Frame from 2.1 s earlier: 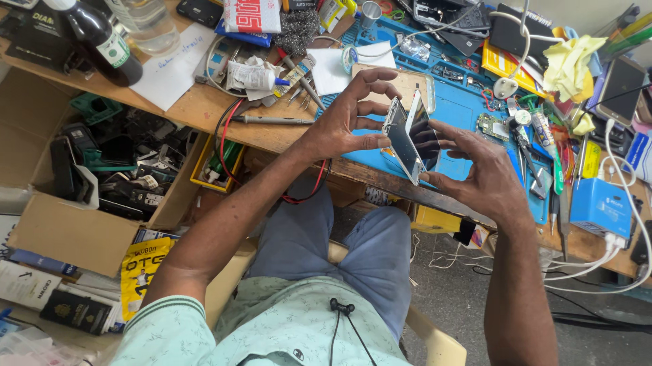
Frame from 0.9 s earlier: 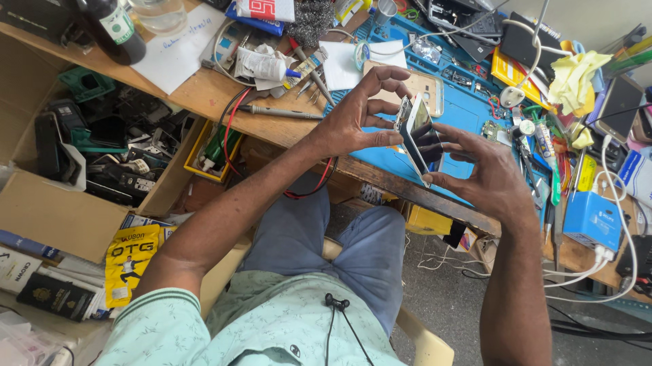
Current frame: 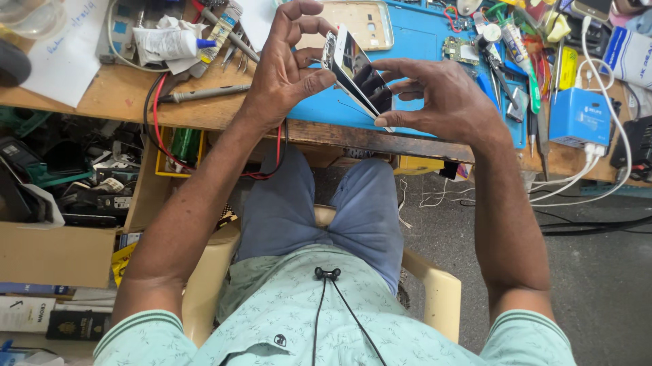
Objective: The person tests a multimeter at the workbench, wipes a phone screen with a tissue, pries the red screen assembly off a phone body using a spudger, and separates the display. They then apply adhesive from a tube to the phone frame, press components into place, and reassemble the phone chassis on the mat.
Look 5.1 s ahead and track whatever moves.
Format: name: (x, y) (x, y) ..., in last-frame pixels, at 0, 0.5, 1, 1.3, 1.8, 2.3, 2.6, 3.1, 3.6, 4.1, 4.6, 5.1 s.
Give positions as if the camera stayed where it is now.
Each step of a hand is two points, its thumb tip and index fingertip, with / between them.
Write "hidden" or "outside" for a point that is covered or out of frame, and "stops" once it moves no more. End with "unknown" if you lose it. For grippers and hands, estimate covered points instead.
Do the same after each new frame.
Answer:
white smartphone screen and frame assembly: (359, 76) (355, 78) (363, 75) (376, 63) (357, 76) (359, 80) (362, 84) (364, 92) (367, 89) (364, 101) (362, 107) (361, 102)
left hand: (335, 82)/(314, 14) (331, 84)/(312, 21) (330, 77)/(325, 5) (345, 73)/(332, 38) (330, 57)/(325, 22) (339, 71)/(332, 23) (340, 80)/(335, 28) (345, 92)/(341, 36) (356, 57)/(353, 42) (364, 67)/(363, 52) (361, 68)/(360, 57) (353, 57)/(354, 49)
right hand: (378, 126)/(371, 64) (375, 126)/(370, 68) (374, 123)/(387, 61) (369, 108)/(407, 55) (371, 134)/(383, 86) (369, 137)/(389, 82) (371, 126)/(380, 87) (372, 115)/(381, 98) (382, 96)/(390, 81) (398, 66)/(403, 60) (394, 77)/(397, 62) (377, 107)/(383, 87)

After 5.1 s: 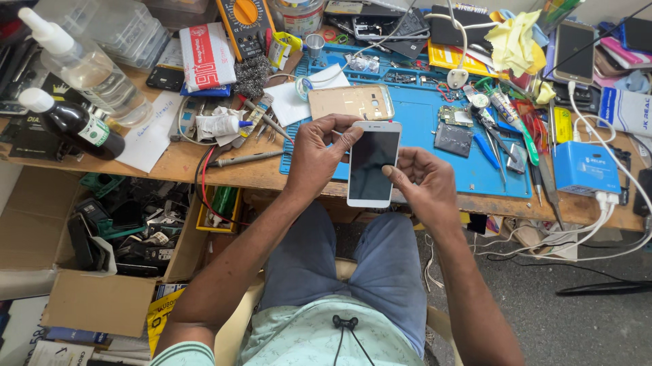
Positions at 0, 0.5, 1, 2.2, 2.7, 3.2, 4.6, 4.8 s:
white smartphone screen and frame assembly: (373, 164) (381, 145) (485, 130) (503, 181) (497, 177) (503, 171) (384, 156) (385, 156)
white paper sheet: (297, 98) (297, 98) (315, 85) hidden (280, 89) hidden (385, 155) (385, 155)
small blue wire spool: (303, 87) (303, 87) hidden hidden (280, 106) stops
left hand: (362, 129)/(364, 123) (358, 160)/(357, 156) (339, 131)/(340, 81) unknown
right hand: (388, 168)/(393, 151) (391, 166)/(401, 137) (469, 171)/(490, 139) (485, 219)/(512, 184) (480, 214)/(503, 182) (484, 211)/(514, 176) (406, 181)/(418, 135) (406, 182)/(418, 136)

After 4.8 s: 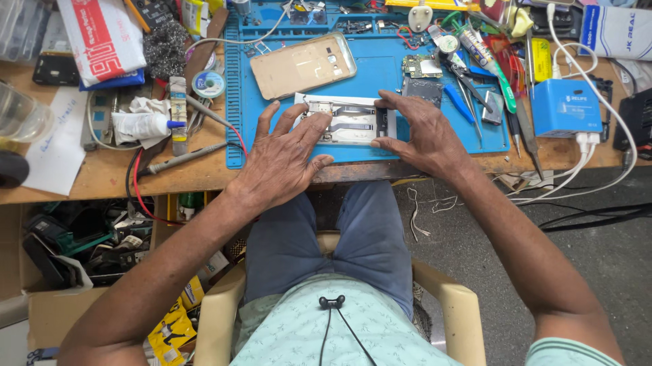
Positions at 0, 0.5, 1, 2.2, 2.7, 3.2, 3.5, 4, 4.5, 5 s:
glue tube: (141, 125) (141, 125) (141, 125) (141, 125) (141, 125) (141, 125) (160, 122) (335, 209) (353, 212) (368, 203)
blue glue tube cap: (175, 124) (175, 124) (175, 124) (175, 124) (175, 124) (175, 124) (184, 116) (321, 252) (325, 233) (322, 197)
left hand: (330, 158)/(325, 115) (317, 147)/(312, 115) (312, 153)/(309, 126) (237, 262)/(228, 245) (222, 297)/(213, 313) (160, 209)/(148, 193) (151, 138)/(164, 101) (328, 233)/(330, 223) (348, 234)/(342, 209) (325, 210)/(317, 203)
right hand: (375, 144)/(382, 90) (380, 137)/(382, 103) (360, 146)/(357, 125) (457, 205)/(461, 201) unknown

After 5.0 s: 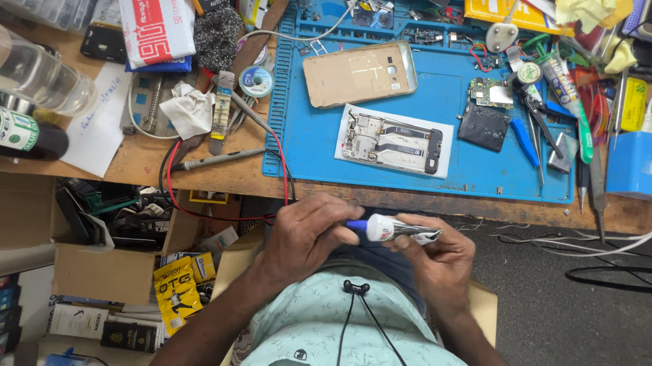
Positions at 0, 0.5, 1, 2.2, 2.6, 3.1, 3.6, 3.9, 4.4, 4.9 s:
glue tube: (400, 231) (429, 128) (401, 119) (396, 124) (396, 125) (396, 128) (397, 126) (396, 126) (395, 124) (391, 124)
left hand: (353, 232)/(345, 222) (324, 140)/(328, 110) (332, 138)/(343, 113) (345, 152)/(342, 117) stops
right hand: (397, 241)/(401, 218) (430, 131)/(437, 115) (398, 120)/(403, 108) (394, 124)/(400, 118) (393, 127)/(398, 118) (395, 130)/(398, 121) (397, 127)/(402, 118) (396, 126)/(400, 116) (394, 125)/(397, 114) (391, 124)/(392, 112)

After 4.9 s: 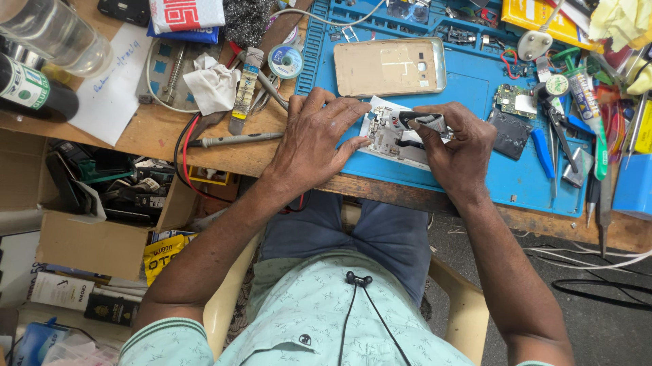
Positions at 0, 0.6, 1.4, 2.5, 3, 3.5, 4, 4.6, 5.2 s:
glue tube: (419, 121) (504, 149) (424, 151) (413, 153) (415, 156) (415, 159) (414, 159) (415, 162) (400, 172)
blue glue tube cap: hidden (319, 109) (347, 140) (351, 146) (351, 151) (355, 160) (347, 153) (350, 158) (359, 169)
crumpled white tissue: (212, 84) (217, 97) (211, 83) stops
left hand: (365, 143)/(367, 106) (260, 96)/(259, 79) (349, 145)/(355, 139) (351, 149)/(357, 143) (353, 153)/(359, 149) (354, 160)/(358, 157) (349, 156)/(354, 151) (350, 159)/(355, 154) (353, 174)/(366, 163)
right hand: (413, 120)/(417, 109) (509, 150)/(504, 150) (430, 157)/(428, 143) (417, 157)/(415, 141) (419, 160)/(416, 146) (422, 164)/(418, 151) (417, 164)/(414, 149) (418, 169)/(415, 157) (401, 173)/(404, 159)

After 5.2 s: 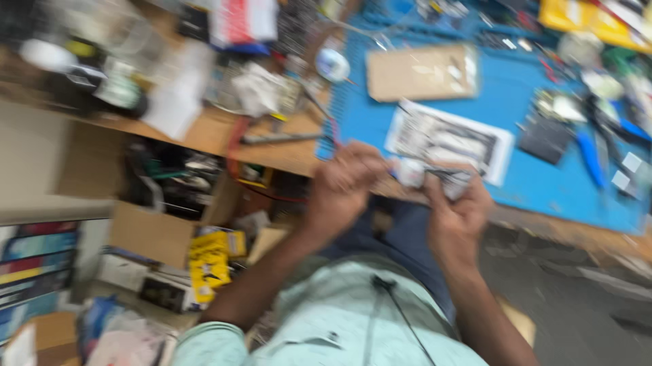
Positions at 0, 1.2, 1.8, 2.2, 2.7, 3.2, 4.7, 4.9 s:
glue tube: (432, 176) (203, 65) stops
blue glue tube cap: (389, 169) (179, 91) stops
left hand: (384, 175)/(396, 164) (400, 117)/(397, 99) (392, 112)/(393, 103) (404, 115)/(400, 105) (410, 121)/(396, 110) (394, 117)/(393, 108) (384, 140)/(393, 129) (382, 139)/(393, 128)
right hand: (433, 176)/(436, 162) (496, 158)/(507, 138) (509, 178)/(518, 169) (560, 162)/(562, 158) (535, 176)/(540, 173) (444, 132)/(442, 124) (412, 115)/(409, 105) (416, 100)/(416, 90)

